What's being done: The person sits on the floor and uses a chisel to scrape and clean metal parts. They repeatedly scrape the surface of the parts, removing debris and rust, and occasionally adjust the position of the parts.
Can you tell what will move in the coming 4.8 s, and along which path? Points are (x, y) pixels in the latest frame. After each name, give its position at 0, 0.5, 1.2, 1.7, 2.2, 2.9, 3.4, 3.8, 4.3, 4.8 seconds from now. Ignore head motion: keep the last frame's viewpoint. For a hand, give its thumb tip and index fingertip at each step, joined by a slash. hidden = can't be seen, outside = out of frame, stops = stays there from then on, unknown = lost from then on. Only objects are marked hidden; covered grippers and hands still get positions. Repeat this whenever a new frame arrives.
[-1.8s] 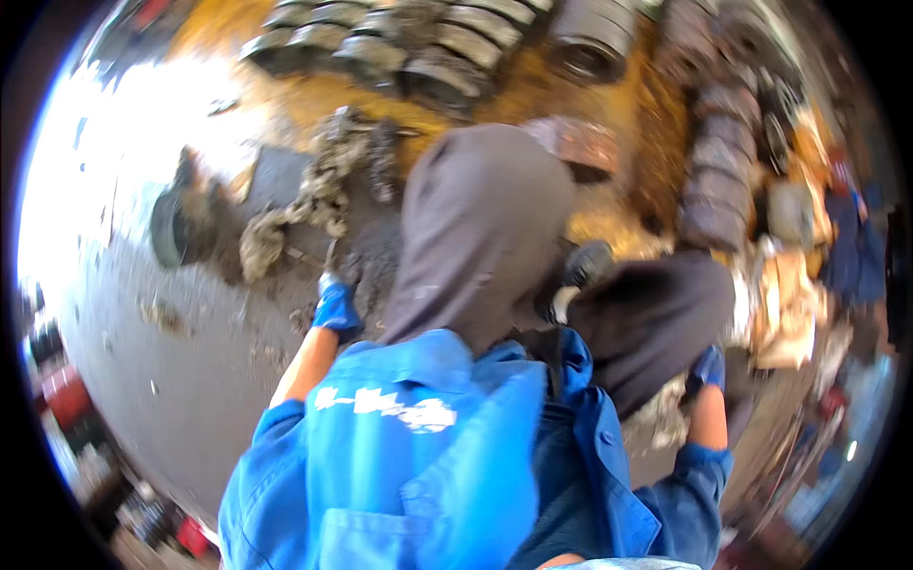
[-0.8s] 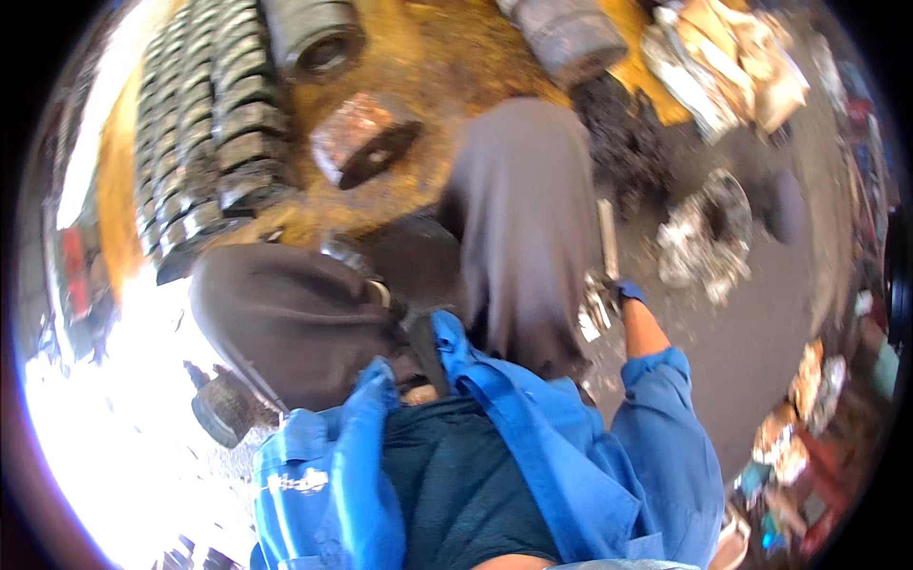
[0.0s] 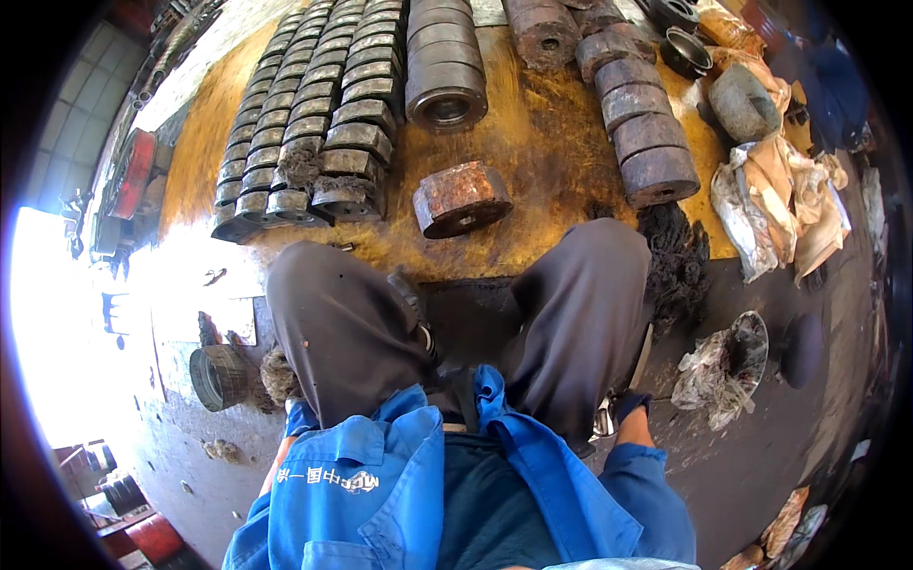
rusty curved metal block: (462, 199) (462, 199) (462, 199) (487, 194) (493, 198) (479, 202) (483, 201) (482, 198) (487, 200) (490, 196)
flat steel chisel scraper with crossbar handle: (639, 365) (671, 340) (809, 179) (515, 211) (509, 222) (509, 216) (520, 192) (494, 193) (513, 169) (503, 181)
left hand: (317, 388)/(312, 384) (297, 364)/(298, 363) (302, 106)/(268, 80) (456, 207)/(444, 162) (459, 215)/(453, 168) (450, 210)/(448, 172) (447, 214)/(446, 171) (443, 200)/(446, 168) (457, 215)/(450, 170) (458, 211)/(455, 169)
right hand: (624, 382)/(623, 386) (643, 383)/(638, 378) (810, 275)/(793, 245) (537, 227)/(534, 215) (531, 233)/(525, 220) (533, 226)/(525, 215) (536, 203)/(529, 197) (523, 207)/(506, 202) (522, 179)/(510, 171) (528, 196)/(513, 186)

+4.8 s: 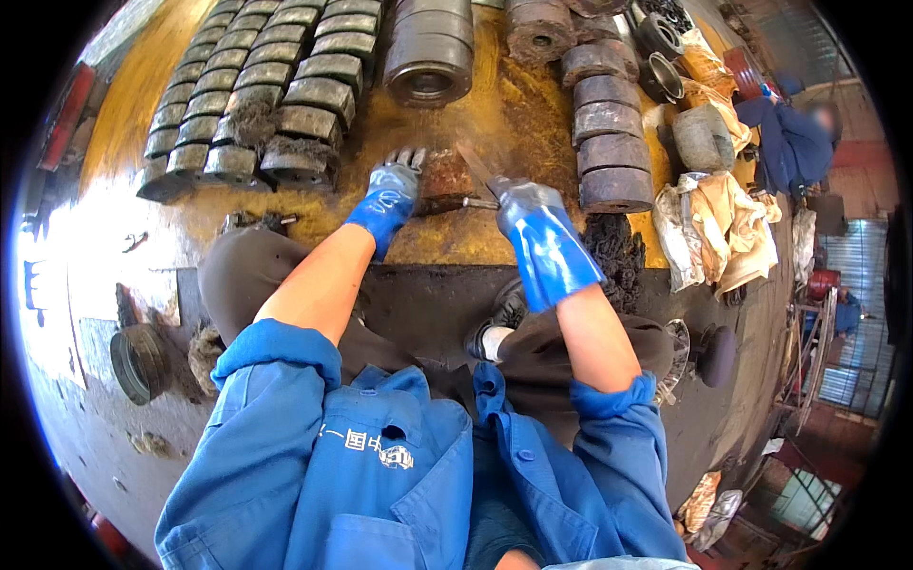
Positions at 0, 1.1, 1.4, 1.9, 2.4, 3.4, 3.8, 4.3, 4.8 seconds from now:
rusty curved metal block: (442, 181) (440, 183) (434, 180) (439, 180) (434, 179) (440, 179) (450, 178) (461, 179) (479, 178)
flat steel chisel scraper with crossbar handle: (491, 181) (496, 193) (462, 219) (476, 201) (465, 203) (472, 241) (476, 232) (466, 206) (495, 224)
left hand: (419, 197)/(424, 152) (414, 195)/(415, 148) (418, 202)/(401, 149) (427, 206)/(415, 151) (426, 197)/(416, 149) (420, 210)/(397, 158) (424, 209)/(407, 156) (432, 206)/(420, 154) (449, 201)/(442, 153)
right hand: (514, 200)/(497, 186) (518, 235)/(508, 217) (483, 234)/(476, 220) (481, 218)/(486, 212) (469, 238)/(469, 225) (502, 292)/(487, 256) (502, 273)/(488, 230) (483, 239)/(477, 213) (517, 255)/(509, 235)

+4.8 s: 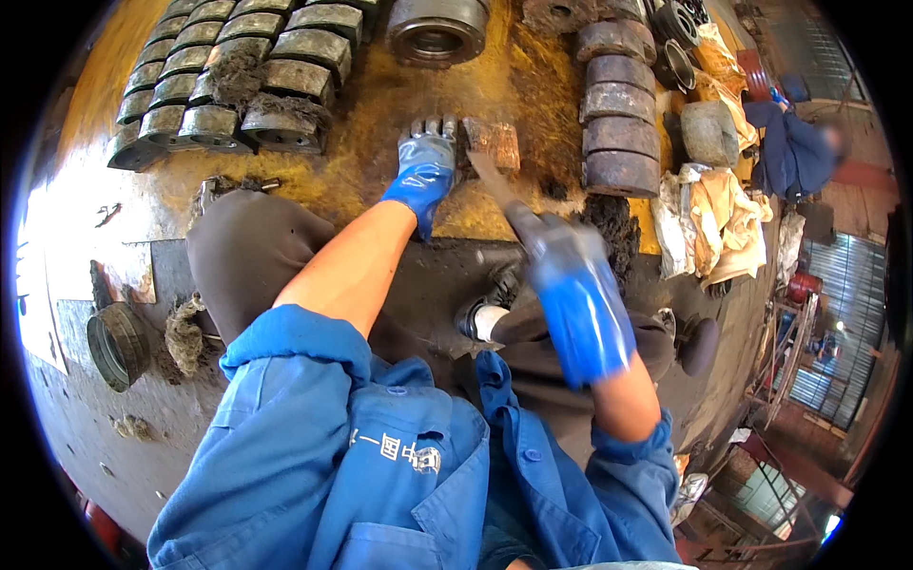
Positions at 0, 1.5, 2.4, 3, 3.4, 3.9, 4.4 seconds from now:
rusty curved metal block: (488, 147) (484, 147) (484, 146) (507, 149) stops
flat steel chisel scraper with crossbar handle: (509, 204) (532, 195) (502, 224) (536, 208) (537, 197) (531, 179) (539, 216)
left hand: (452, 168)/(448, 116) (446, 159)/(448, 117) (453, 168)/(448, 113) (474, 155)/(480, 116) (473, 145)/(482, 113) (468, 166)/(468, 114) (480, 171)/(474, 120)
right hand: (531, 240)/(523, 217) (557, 222)/(534, 191) (515, 283)/(508, 255) (532, 256)/(528, 234) (538, 249)/(537, 231) (531, 203)/(534, 194) (549, 229)/(533, 231)

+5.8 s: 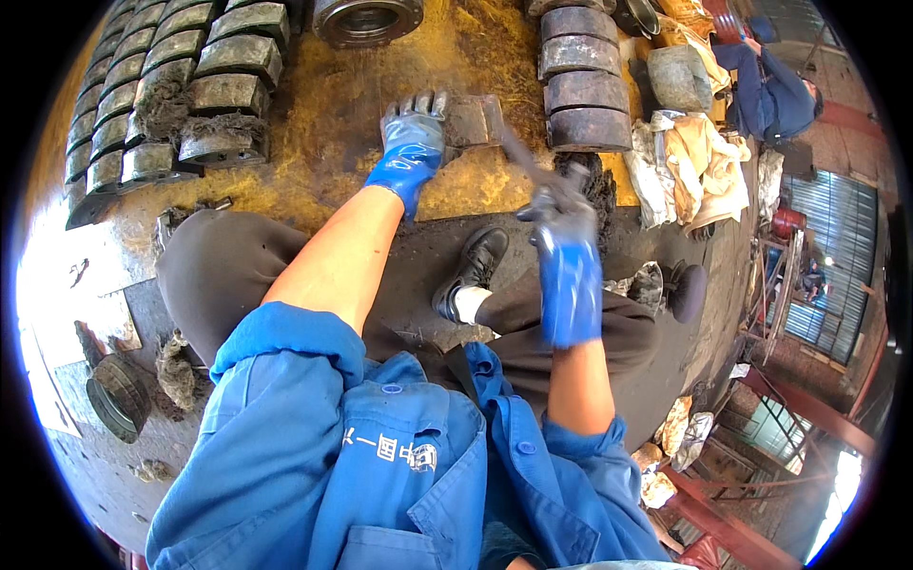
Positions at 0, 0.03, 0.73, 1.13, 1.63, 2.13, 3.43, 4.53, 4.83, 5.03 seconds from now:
rusty curved metal block: (469, 123) (467, 122) (475, 124) (472, 125) (463, 126) (469, 129) (462, 130) (446, 109) (430, 125) (430, 125)
flat steel chisel scraper with crossbar handle: (534, 170) (528, 172) (543, 144) (525, 182) (486, 191) (520, 179) (525, 184) (499, 151) (549, 67) (516, 61)
left hand: (445, 135)/(442, 91) (444, 134)/(442, 91) (441, 130)/(441, 92) (446, 148)/(435, 92) (423, 156)/(406, 99) (439, 142)/(449, 86) (440, 142)/(453, 87) (449, 162)/(422, 121) (425, 62)/(375, 10) outside
right hand: (540, 194)/(539, 184) (536, 194)/(534, 186) (558, 151)/(552, 177) (533, 204)/(534, 206) (518, 251)/(519, 226) (555, 228)/(553, 204) (550, 222)/(536, 193) (520, 156)/(510, 149) (561, 83)/(541, 68) (524, 76)/(510, 59)

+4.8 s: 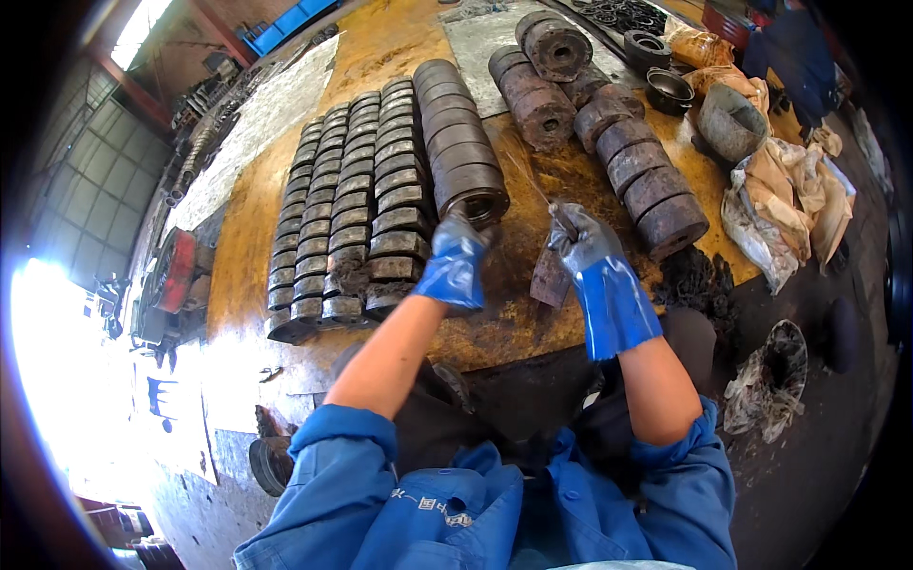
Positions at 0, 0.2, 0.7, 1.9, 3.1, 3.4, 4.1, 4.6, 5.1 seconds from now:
rusty curved metal block: (551, 276) (551, 276) (551, 276) (551, 276) (551, 276) (540, 274) (550, 305) (553, 299) (567, 299)
flat steel chisel scraper with crossbar handle: (549, 204) (539, 209) (539, 212) (527, 215) (711, 190) (702, 187) (699, 187) (690, 183) (679, 185)
left hand: (495, 232)/(458, 207) (431, 206)/(394, 190) (394, 227)/(379, 223) (391, 232)/(363, 222) (568, 223)/(556, 188) (576, 237)/(561, 222) (559, 251)/(542, 241) (547, 294)/(566, 254) (555, 298)/(572, 253)
right hand: (562, 210)/(546, 207) (547, 216)/(535, 210) (546, 226)/(539, 215) (538, 219)/(531, 217) (724, 206)/(705, 205) (717, 194)/(704, 198) (713, 196)/(697, 200) (707, 196)/(692, 196) (700, 198)/(684, 202)

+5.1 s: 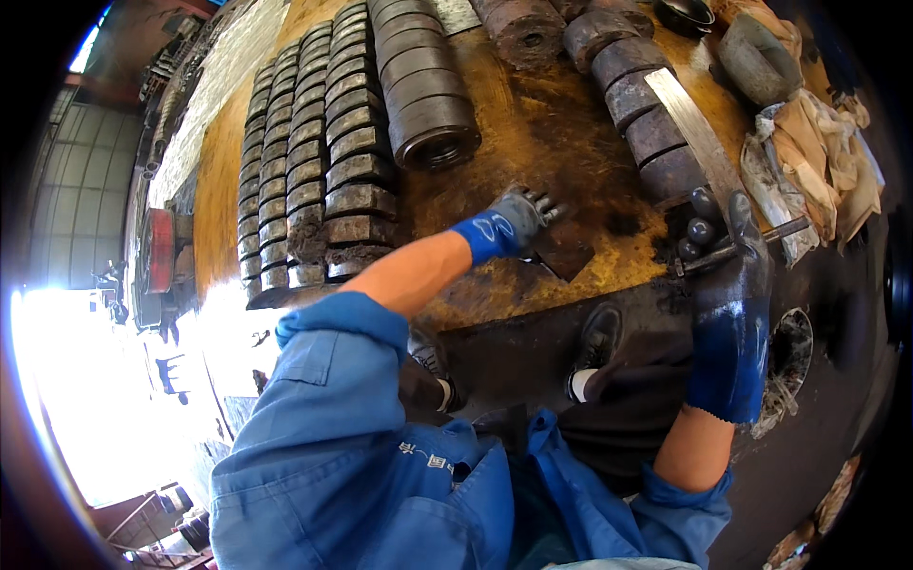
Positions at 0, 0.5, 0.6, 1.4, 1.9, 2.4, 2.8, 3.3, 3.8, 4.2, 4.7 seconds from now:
rusty curved metal block: (556, 248) (537, 231) (538, 230) (546, 233) (550, 241) (547, 242) (546, 235) (547, 235) (547, 236) (540, 235) (509, 249)
flat steel chisel scraper with crossbar handle: (712, 162) (715, 176) (699, 161) (576, 287) (588, 250) (573, 283) (569, 296) (564, 277) (566, 282) (551, 305) (559, 299)
left hand: (538, 259)/(561, 203) (538, 266)/(500, 215) (538, 266)/(503, 214) (520, 279)/(481, 242) (516, 274)/(485, 242) (519, 275)/(483, 244) (511, 268)/(485, 240) (523, 274)/(489, 241) (519, 271)/(486, 239) (519, 274)/(486, 239) (546, 305)/(521, 256)
right hand: (741, 193)/(714, 187) (734, 189)/(715, 188) (716, 193)/(698, 183) (598, 322)/(588, 297) (606, 283)/(601, 256) (593, 312)/(597, 282) (591, 335)/(587, 303) (582, 309)/(571, 279) (577, 318)/(580, 294) (567, 341)/(579, 320) (562, 309)/(547, 317)

